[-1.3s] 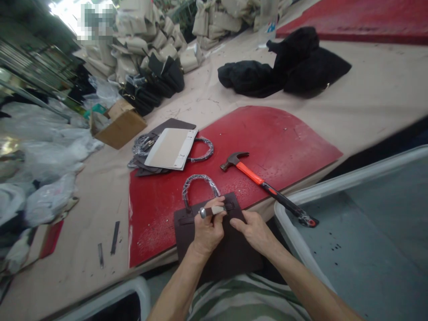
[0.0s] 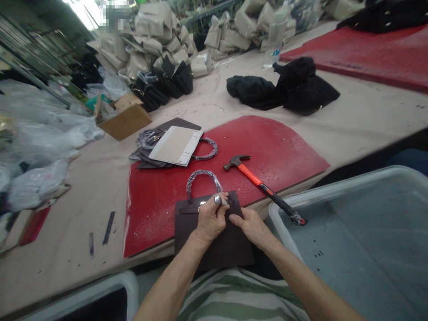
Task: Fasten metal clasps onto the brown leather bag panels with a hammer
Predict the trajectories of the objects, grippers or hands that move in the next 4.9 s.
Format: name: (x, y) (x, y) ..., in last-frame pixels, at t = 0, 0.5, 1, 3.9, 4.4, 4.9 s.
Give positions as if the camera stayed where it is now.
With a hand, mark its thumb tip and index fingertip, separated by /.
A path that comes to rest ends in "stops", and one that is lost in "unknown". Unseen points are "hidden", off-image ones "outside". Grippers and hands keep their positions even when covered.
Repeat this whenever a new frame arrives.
brown leather bag panel with wrapped handle: (213, 235) (212, 234) (212, 234) hidden (213, 227) (210, 214)
two-pronged metal punch: (221, 202) (222, 200) (225, 197) hidden (183, 195) (134, 208)
right hand: (232, 217)/(233, 222) (261, 196)/(265, 198) (264, 196)/(265, 191) unknown

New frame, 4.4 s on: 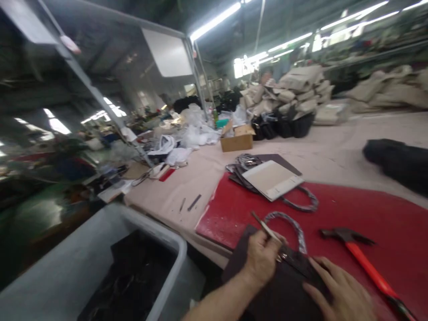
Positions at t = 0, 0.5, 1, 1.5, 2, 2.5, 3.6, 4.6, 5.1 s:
brown leather bag panel with wrapped handle: (274, 285) (275, 269) (271, 291) (274, 295) (276, 296) (276, 295) (265, 276) (270, 285) (270, 285)
two-pronged metal punch: (266, 229) (216, 206) (212, 211) stops
left hand: (268, 232)/(271, 235) (211, 211)/(212, 213) (238, 250)/(239, 243) (248, 252)/(253, 249) (252, 243)/(250, 245) (255, 240)/(253, 239) (258, 239)/(253, 237) (194, 197)/(191, 198) (198, 204)/(195, 204)
right hand: (316, 284)/(315, 266) (315, 285)/(314, 264) (325, 307)/(335, 293) (313, 283)/(311, 275) (315, 271)/(316, 278) (309, 268)/(303, 260) (286, 252)/(291, 234) (278, 254)/(280, 243) (271, 273)/(278, 246)

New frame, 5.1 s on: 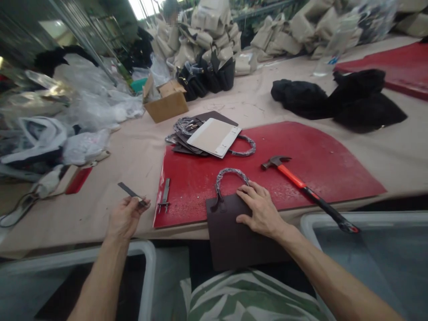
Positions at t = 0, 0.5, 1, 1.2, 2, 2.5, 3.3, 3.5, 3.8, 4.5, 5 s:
claw hammer with orange and black handle: (302, 185) (302, 185) (302, 185) (302, 185) (302, 185) (302, 185) (302, 190) (307, 196) (333, 189) (301, 217) (290, 188)
flat dark metal chisel: (132, 193) (208, 205) (217, 208) (217, 211) (224, 212) (227, 210) (233, 205) (235, 203) (237, 201) (237, 204) (234, 204)
left hand: (142, 197)/(138, 199) (218, 207)/(214, 202) (225, 208)/(225, 204) (226, 212)/(225, 207) (231, 211)/(230, 205) (233, 210)/(235, 205) stops
right hand: (238, 217)/(237, 192) (238, 216)/(238, 193) (236, 216)/(236, 192) (237, 219)/(237, 194) (237, 217)/(237, 197) (238, 217)/(236, 196) (302, 193)/(304, 195) (297, 200)/(300, 200) (311, 197)/(319, 210) (290, 222)/(300, 230) (263, 201)/(261, 186)

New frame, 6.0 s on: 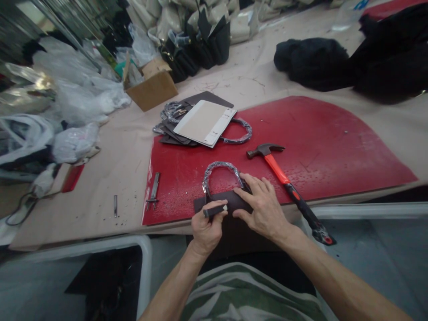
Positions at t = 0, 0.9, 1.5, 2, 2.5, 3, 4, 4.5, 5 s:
claw hammer with orange and black handle: (286, 182) (286, 182) (290, 185) (366, 228) (308, 251) (290, 188) (280, 180) stops
flat dark metal chisel: (215, 211) (224, 202) (231, 195) (236, 190) (233, 195) (233, 192) (147, 176) (128, 189) (130, 195)
left hand: (223, 209)/(224, 205) (228, 204)/(232, 201) (230, 204)/(233, 201) (230, 203)/(233, 198) (230, 203)/(233, 200) (230, 204)/(233, 198) (157, 185)/(158, 183) (118, 187)/(114, 187) (110, 192)/(110, 199)
right hand: (235, 209)/(234, 190) (236, 210)/(235, 190) (294, 196)/(295, 194) (315, 223)/(330, 236) (315, 253)/(321, 261) (287, 190)/(286, 191) (235, 206)/(234, 187) stops

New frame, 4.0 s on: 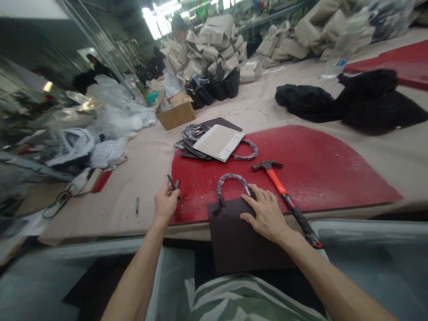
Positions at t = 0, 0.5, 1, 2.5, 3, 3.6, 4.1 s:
claw hammer with orange and black handle: (284, 193) (284, 193) (284, 193) (284, 193) (290, 195) (306, 219) (293, 231)
flat dark metal chisel: (171, 182) (154, 192) (154, 198) stops
small thin metal punch: (137, 206) (137, 205) (137, 204) (233, 202) (237, 204) stops
left hand: (181, 190)/(180, 189) (148, 189)/(144, 189) (140, 193)/(139, 199) (236, 204)/(240, 205) (238, 206)/(243, 207) stops
right hand: (246, 212)/(245, 196) (244, 209)/(246, 194) (245, 210)/(245, 195) (245, 215)/(244, 196) (292, 204)/(294, 201) (294, 218)/(306, 229) (296, 232)/(306, 241)

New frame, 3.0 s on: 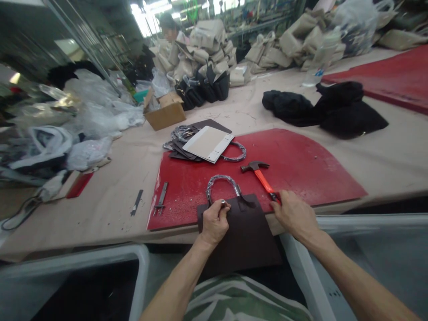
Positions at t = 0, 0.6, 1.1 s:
claw hammer with orange and black handle: (272, 193) (284, 216) (274, 227)
right hand: (274, 201)/(275, 199) (274, 215)/(285, 225) (277, 228)/(285, 237)

